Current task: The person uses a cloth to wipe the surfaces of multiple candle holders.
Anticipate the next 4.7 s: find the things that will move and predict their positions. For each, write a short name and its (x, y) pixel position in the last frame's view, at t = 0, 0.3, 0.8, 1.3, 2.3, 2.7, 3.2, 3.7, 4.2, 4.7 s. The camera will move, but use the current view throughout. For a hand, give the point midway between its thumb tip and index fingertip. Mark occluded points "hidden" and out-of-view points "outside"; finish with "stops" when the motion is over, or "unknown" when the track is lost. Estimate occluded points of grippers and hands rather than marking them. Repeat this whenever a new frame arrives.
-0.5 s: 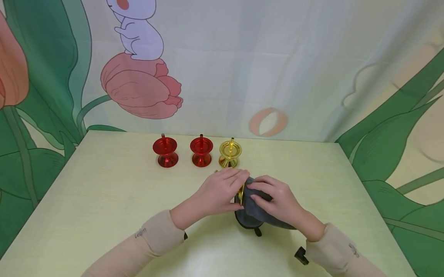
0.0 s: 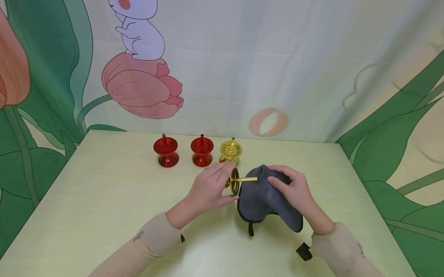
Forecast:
gold candle holder: (232, 182) (236, 182) (236, 184) (238, 187) (239, 190) (239, 195) (242, 187) (242, 192) (244, 184) (241, 185)
dark gray cloth: (265, 198) (263, 194) (257, 201) (258, 207) (257, 208) (257, 211) (260, 206) (260, 207) (262, 204) (262, 204)
left hand: (237, 177) (241, 178) (241, 178) (244, 183) (243, 186) (244, 187) (248, 186) (248, 187) (250, 183) (247, 179)
right hand: (264, 170) (263, 168) (249, 177) (248, 178) (252, 177) (250, 178) (254, 173) (254, 175) (256, 170) (257, 170)

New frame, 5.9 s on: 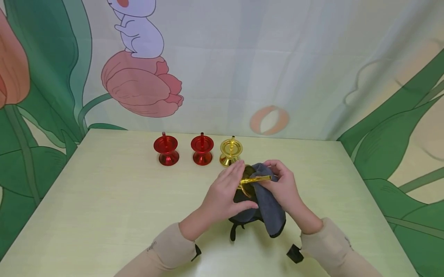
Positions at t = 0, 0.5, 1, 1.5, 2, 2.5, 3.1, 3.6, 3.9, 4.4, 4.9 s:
gold candle holder: (244, 183) (242, 191) (238, 188) (230, 173) (232, 173) (234, 177) (238, 178) (238, 178) (237, 176) (241, 181) (241, 178)
dark gray cloth: (263, 203) (264, 203) (264, 181) (257, 190) (250, 201) (253, 202) (255, 198) (255, 198) (254, 196) (258, 197) (257, 195)
left hand: (249, 181) (249, 187) (241, 180) (231, 162) (229, 165) (232, 169) (233, 163) (233, 162) (236, 163) (237, 165) (239, 168)

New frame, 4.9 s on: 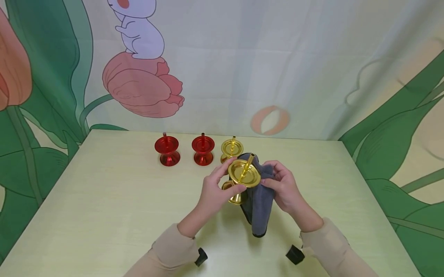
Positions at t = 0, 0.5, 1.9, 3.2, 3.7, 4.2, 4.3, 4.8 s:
gold candle holder: (241, 178) (243, 176) (236, 170) (246, 170) (251, 187) (253, 186) (251, 185) (250, 180)
dark gray cloth: (258, 195) (259, 191) (255, 186) (264, 186) (272, 198) (282, 193) (288, 190) (335, 178)
left hand: (240, 168) (235, 165) (234, 162) (245, 163) (251, 175) (252, 176) (251, 174) (249, 169)
right hand: (258, 172) (258, 170) (252, 165) (263, 167) (267, 174) (283, 172) (292, 168) (335, 156)

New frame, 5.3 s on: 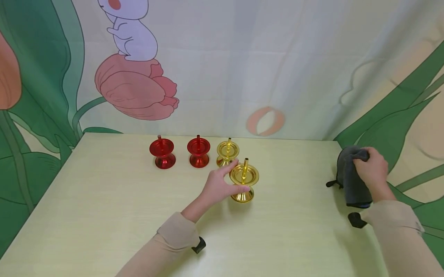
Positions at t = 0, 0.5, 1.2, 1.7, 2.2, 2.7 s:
gold candle holder: (243, 180) (247, 176) (255, 168) (256, 164) (257, 161) (258, 159)
dark gray cloth: (352, 177) (320, 178) (306, 182) stops
left hand: (243, 170) (246, 167) (253, 159) unknown
right hand: (346, 152) (314, 152) (295, 157) (288, 165) (285, 170) (281, 169)

